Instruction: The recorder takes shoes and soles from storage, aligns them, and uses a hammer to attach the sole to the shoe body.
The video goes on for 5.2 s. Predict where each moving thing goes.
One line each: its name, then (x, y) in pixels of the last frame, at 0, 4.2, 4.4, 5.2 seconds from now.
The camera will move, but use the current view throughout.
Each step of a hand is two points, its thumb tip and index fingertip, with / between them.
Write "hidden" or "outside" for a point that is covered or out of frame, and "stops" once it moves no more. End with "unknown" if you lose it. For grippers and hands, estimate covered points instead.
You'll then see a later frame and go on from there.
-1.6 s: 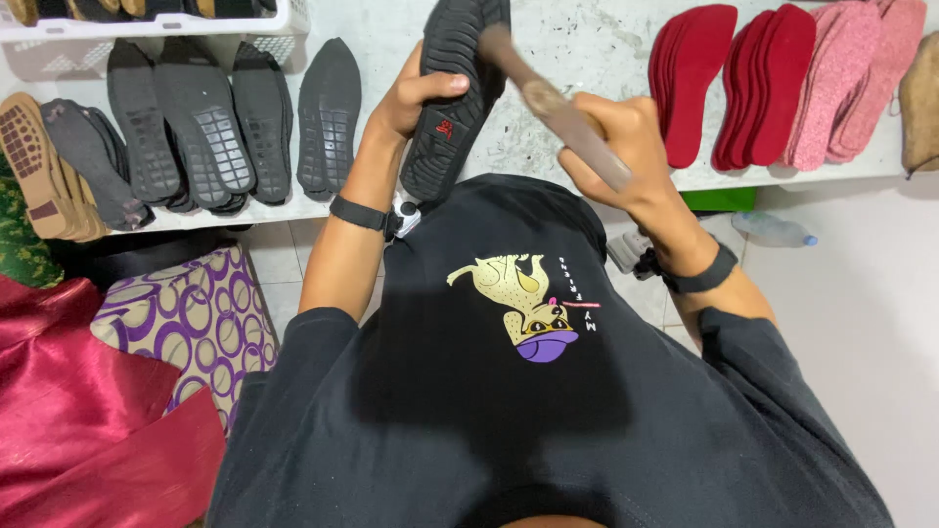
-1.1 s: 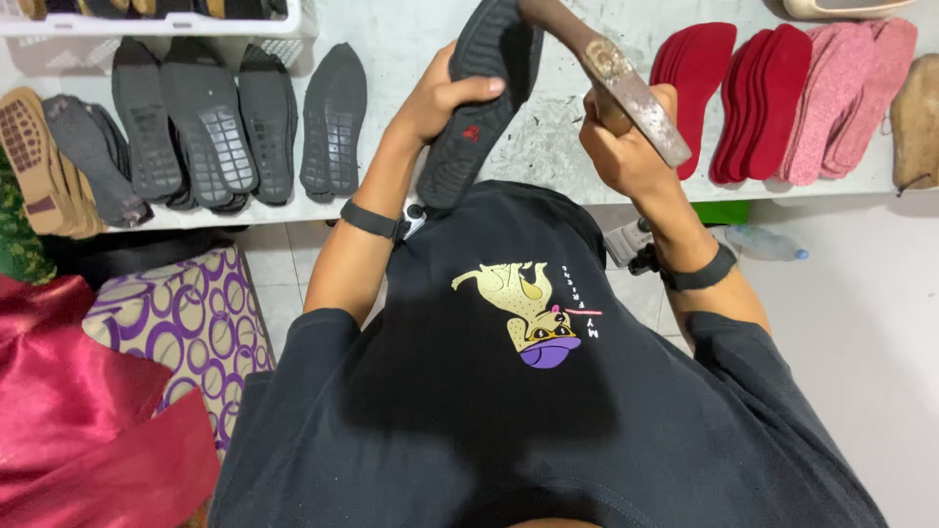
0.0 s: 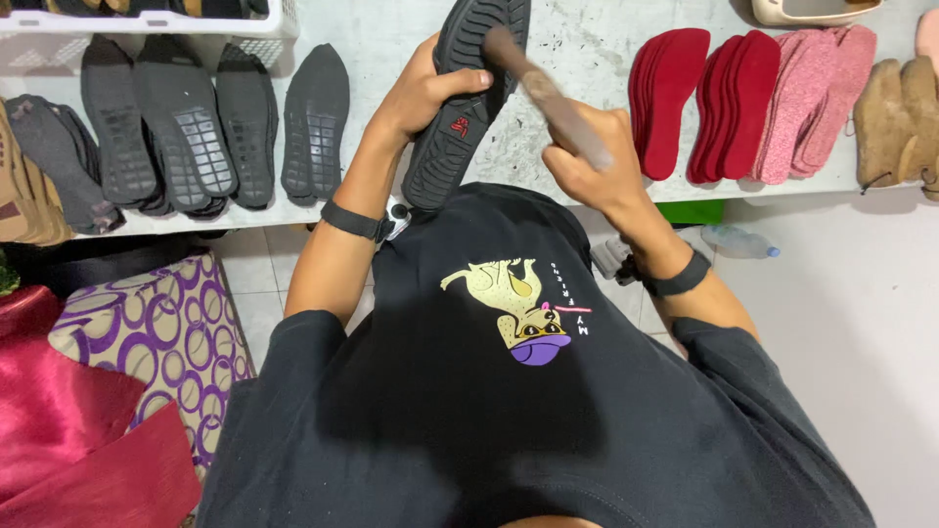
wooden-handled cobbler's hammer: (560, 114) (526, 173) (566, 179) (538, 224)
shoe with black ribbed sole and red logo: (467, 100) hidden (475, 80) (461, 85)
right hand: (556, 144)/(551, 127) (498, 192)/(550, 161) (539, 200)/(568, 183) (522, 235)/(551, 228)

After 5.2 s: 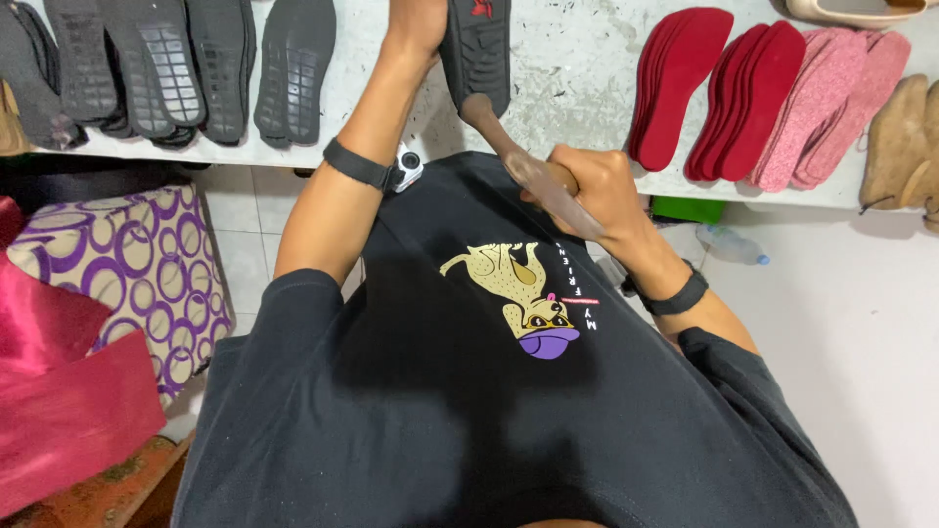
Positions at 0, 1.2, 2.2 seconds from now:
wooden-handled cobbler's hammer: (540, 176) outside outside
shoe with black ribbed sole and red logo: (477, 18) outside (534, 6)
right hand: (520, 186)/(553, 183) (643, 18)/(633, 48) (578, 37)/(627, 29)

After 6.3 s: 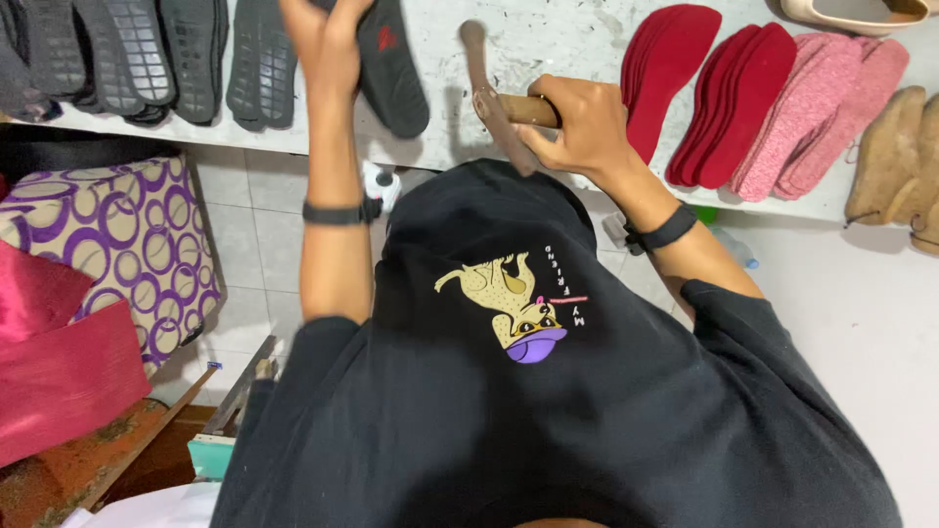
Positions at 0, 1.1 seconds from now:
wooden-handled cobbler's hammer: (511, 109) (526, 46)
right hand: (515, 125)/(535, 109) (528, 82)/(539, 45)

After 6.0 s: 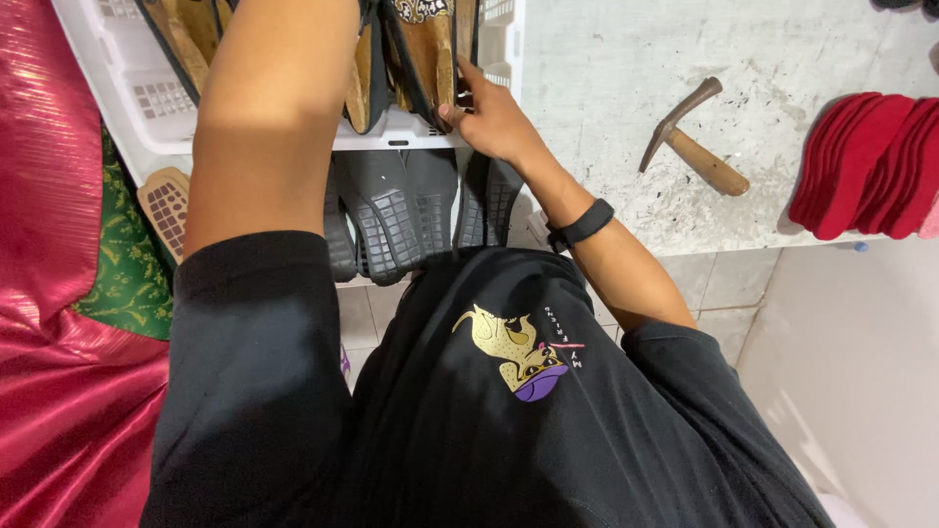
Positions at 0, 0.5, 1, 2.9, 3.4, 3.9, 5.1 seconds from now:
patterned black loafer on a wooden last: hidden hidden hidden hidden (868, 70) (720, 173) (784, 165)
right hand: (442, 108)/(456, 52) (446, 114)/(472, 42) (587, 143)/(614, 89) unknown

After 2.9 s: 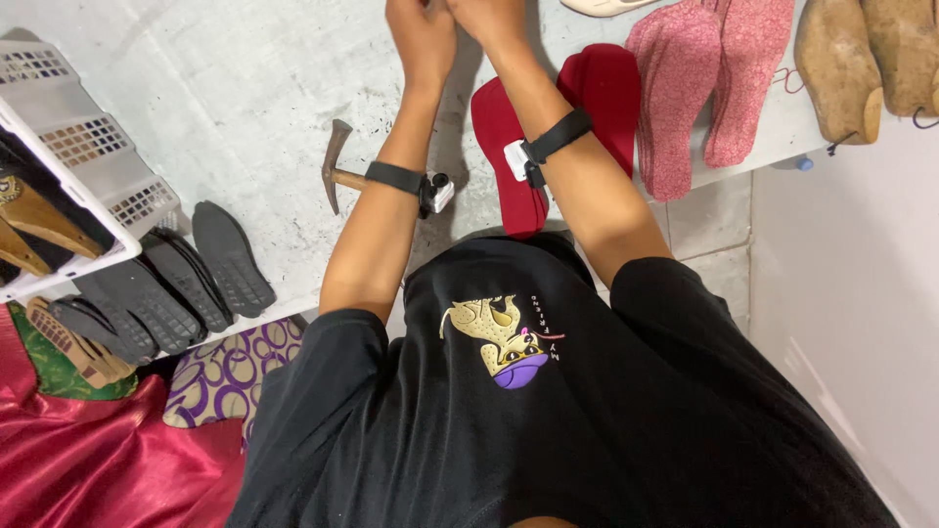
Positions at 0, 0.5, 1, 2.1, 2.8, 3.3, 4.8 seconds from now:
patterned black loafer on a wooden last: hidden (449, 16) (318, 192) (323, 164) (321, 190) (338, 176) (370, 163)
left hand: outside (382, 50)/(373, 17) (218, 277)/(244, 236) unknown

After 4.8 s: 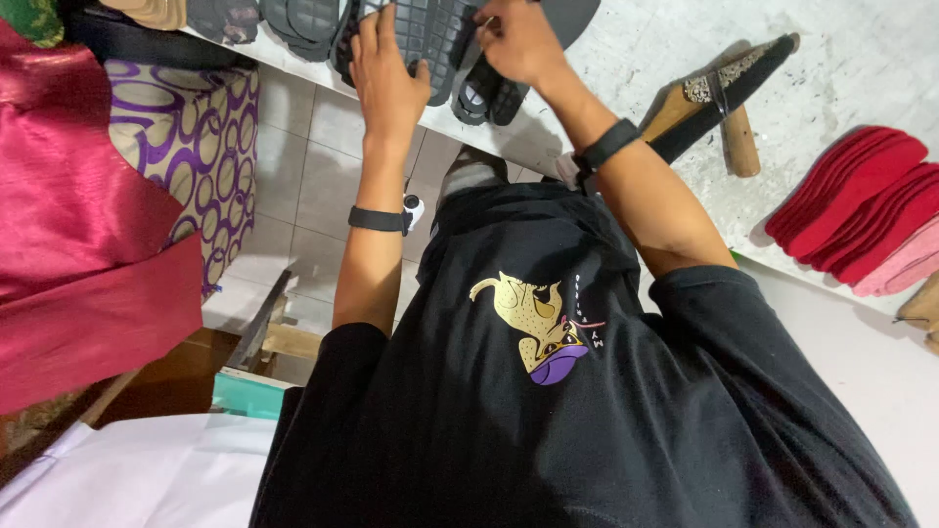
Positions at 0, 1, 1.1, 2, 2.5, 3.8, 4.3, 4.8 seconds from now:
patterned black loafer on a wooden last: (716, 97) (716, 97) (716, 97) (716, 97) (716, 97) (746, 75) (784, 75) (852, 101)
black rubber sole with red logo: hidden hidden hidden (453, 32) (714, 114) (869, 118) (907, 130) outside
left hand: (424, 64)/(391, 6) (412, 36)/outside (389, 29)/outside (438, 79)/outside (686, 115)/(687, 116) (882, 58)/(850, 49) unknown
right hand: (484, 35)/(485, 20) (437, 23)/(432, 8) (423, 14)/outside (460, 19)/(470, 19) (694, 146)/(717, 95) (848, 140)/outside (877, 155)/outside (887, 206)/outside

